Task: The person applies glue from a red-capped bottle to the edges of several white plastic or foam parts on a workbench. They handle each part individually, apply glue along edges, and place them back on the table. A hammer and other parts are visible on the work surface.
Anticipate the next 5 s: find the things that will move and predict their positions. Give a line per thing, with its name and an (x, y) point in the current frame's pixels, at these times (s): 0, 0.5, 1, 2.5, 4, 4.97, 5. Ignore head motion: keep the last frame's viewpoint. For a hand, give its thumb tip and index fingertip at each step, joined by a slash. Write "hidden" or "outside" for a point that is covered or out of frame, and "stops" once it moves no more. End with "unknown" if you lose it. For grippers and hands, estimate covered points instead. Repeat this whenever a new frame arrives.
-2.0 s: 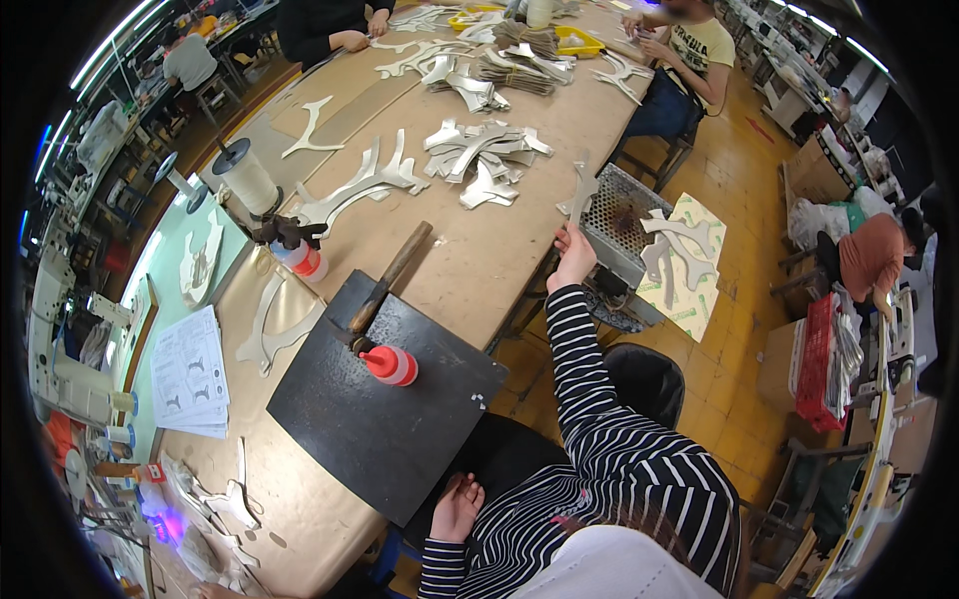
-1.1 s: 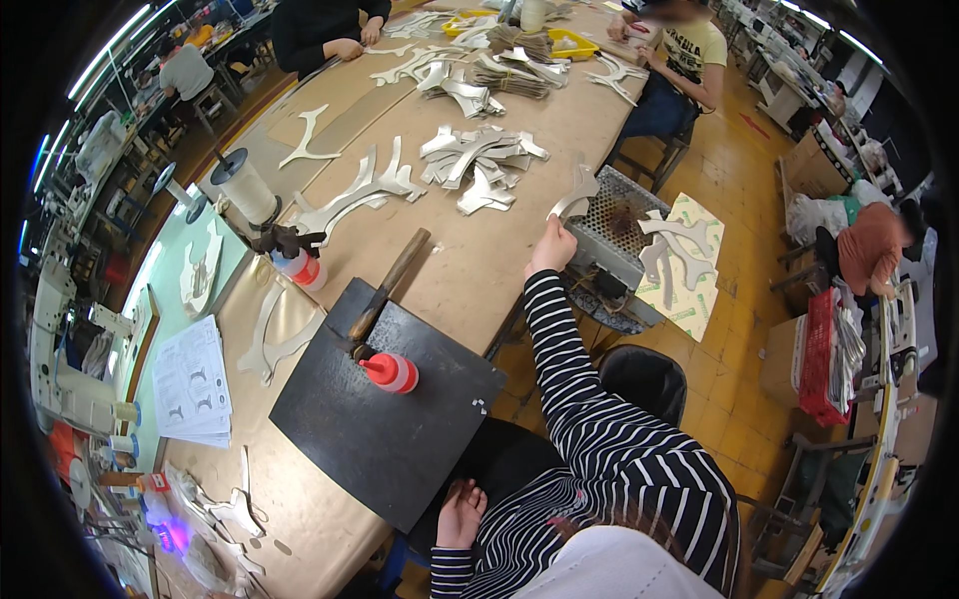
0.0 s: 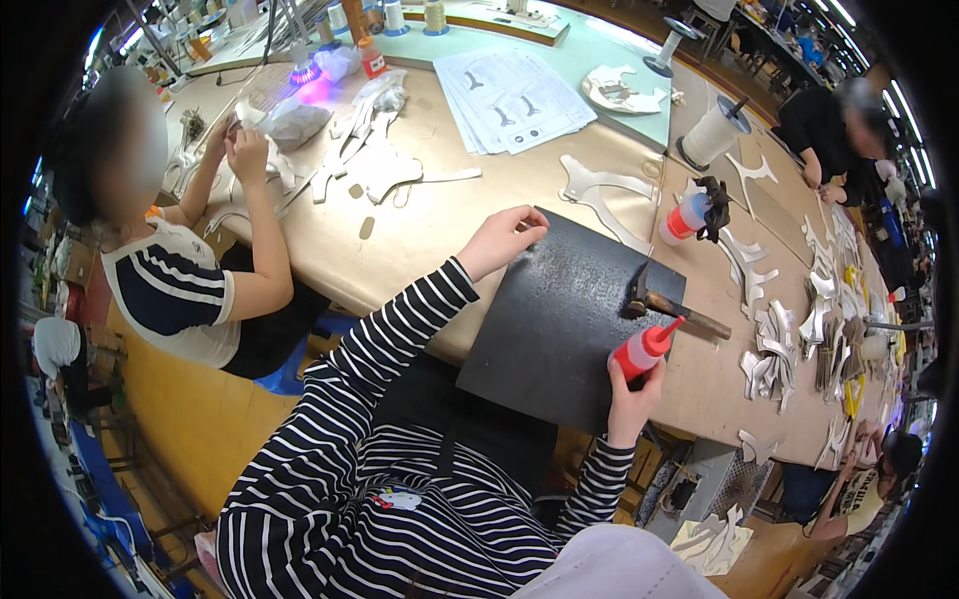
red-capped glue bottle: (640, 352) (683, 450) (702, 457) (591, 398) (662, 427) (657, 434) (657, 435)
long Y-shaped white cutout part: (599, 180) (599, 180) (618, 182) (516, 325) (461, 318) stops
left hand: (543, 233)/(544, 230) (556, 209)/(555, 206) (617, 193)/(615, 171) (548, 347)/(575, 308) (539, 374)/(549, 365) (539, 383)/(549, 369) (539, 384)/(549, 369)
right hand: (617, 360)/(648, 345) (676, 470)/(726, 442) (688, 496)/(741, 430) (619, 403)/(587, 366) (690, 511)/(710, 412) (665, 522)/(703, 421) (663, 524)/(703, 423)

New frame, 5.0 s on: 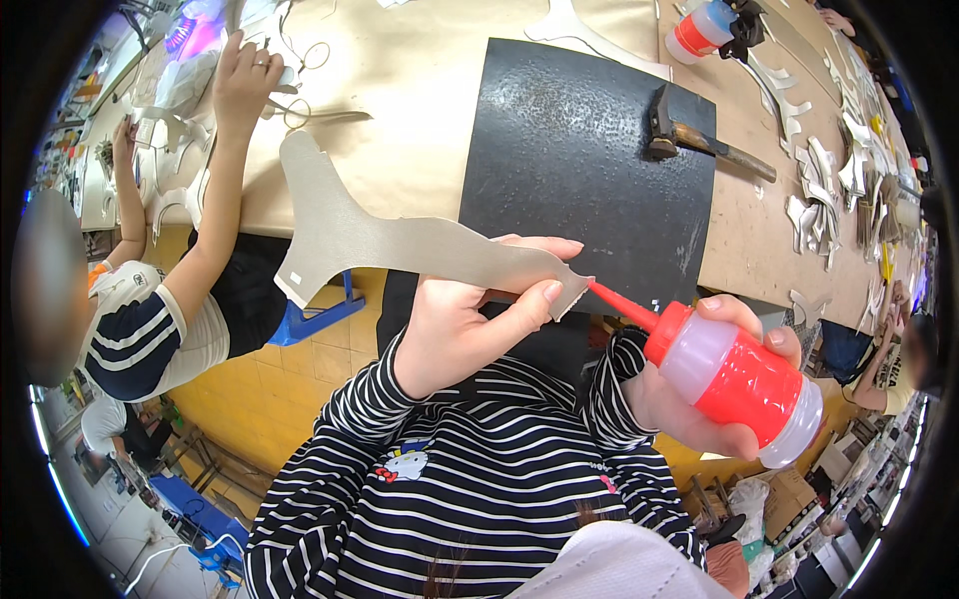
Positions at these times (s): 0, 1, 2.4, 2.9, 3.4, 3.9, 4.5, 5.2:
red-capped glue bottle: (731, 377) (726, 370) (715, 377) (711, 386) (698, 404) (699, 413) (691, 426) (679, 435)
long Y-shaped white cutout part: (409, 244) (411, 234) (402, 226) (403, 228) (406, 232) (405, 235) (405, 238) (404, 246)
left hand: (553, 292)/(563, 264) (553, 281)/(563, 249) stops
right hand: (728, 490)/(782, 339) (729, 473)/(792, 351) (730, 494)/(751, 331) (708, 510)/(748, 342) (667, 521)/(742, 363) (655, 529)/(741, 380) (628, 529)/(745, 401) (607, 538)/(728, 424)

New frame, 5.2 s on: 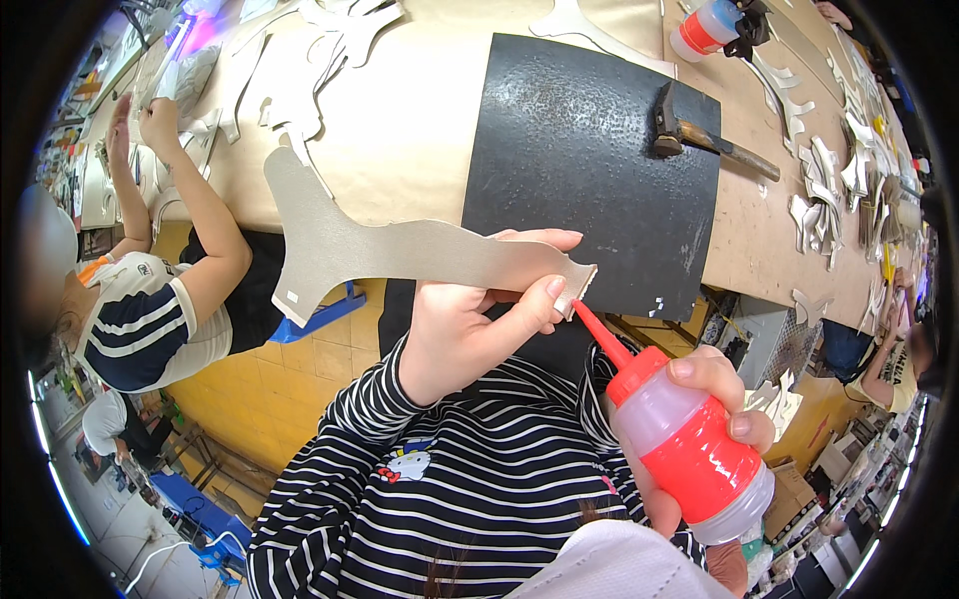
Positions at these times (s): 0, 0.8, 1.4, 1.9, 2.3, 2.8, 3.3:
red-capped glue bottle: (686, 440) (695, 436) (707, 425) (709, 418) (709, 416) (716, 407) (721, 396)
right hand: (614, 542)/(734, 429) (617, 533)/(750, 432) (648, 523)/(755, 412) (684, 529)/(755, 388) (667, 526)/(756, 372) (701, 521)/(756, 370) (717, 521)/(758, 356)

